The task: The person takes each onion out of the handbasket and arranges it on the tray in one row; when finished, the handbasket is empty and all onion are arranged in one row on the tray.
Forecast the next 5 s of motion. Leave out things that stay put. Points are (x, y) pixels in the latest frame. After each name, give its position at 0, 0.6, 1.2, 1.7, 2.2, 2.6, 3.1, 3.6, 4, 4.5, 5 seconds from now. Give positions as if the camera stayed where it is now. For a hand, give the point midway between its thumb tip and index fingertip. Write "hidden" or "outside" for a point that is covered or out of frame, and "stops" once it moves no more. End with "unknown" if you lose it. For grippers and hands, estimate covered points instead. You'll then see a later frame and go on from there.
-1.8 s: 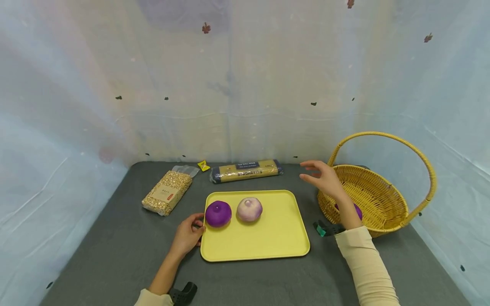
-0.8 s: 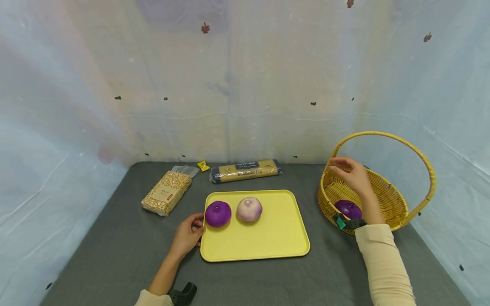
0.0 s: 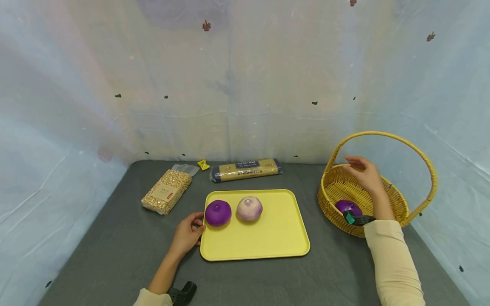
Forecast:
dark purple onion: (348, 211) (348, 211) (348, 211) (348, 211) (348, 211) (348, 211) (348, 208) (348, 207) (348, 200) (351, 188) (349, 177)
right hand: (344, 163) (350, 166) (349, 169) (347, 171) (335, 193) (334, 199) (335, 204) (337, 205) (339, 194) (343, 180) (342, 169)

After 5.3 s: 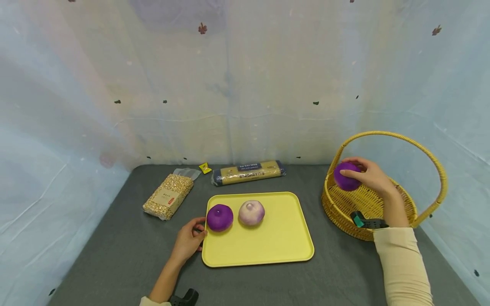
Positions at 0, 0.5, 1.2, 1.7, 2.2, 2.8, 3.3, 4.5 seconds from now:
dark purple onion: (348, 176) (336, 172) (319, 177) (308, 180) (302, 184) (295, 190) (293, 193) (290, 197)
right hand: (341, 167) (330, 163) (311, 169) (301, 173) (293, 177) (286, 183) (284, 186) (281, 191)

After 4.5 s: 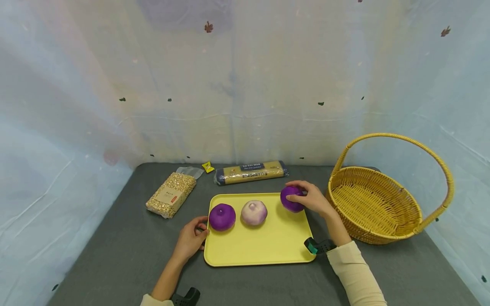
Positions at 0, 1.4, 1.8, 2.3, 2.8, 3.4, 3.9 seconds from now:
dark purple onion: (293, 198) (291, 204) (290, 206) stops
right hand: (285, 192) (282, 197) stops

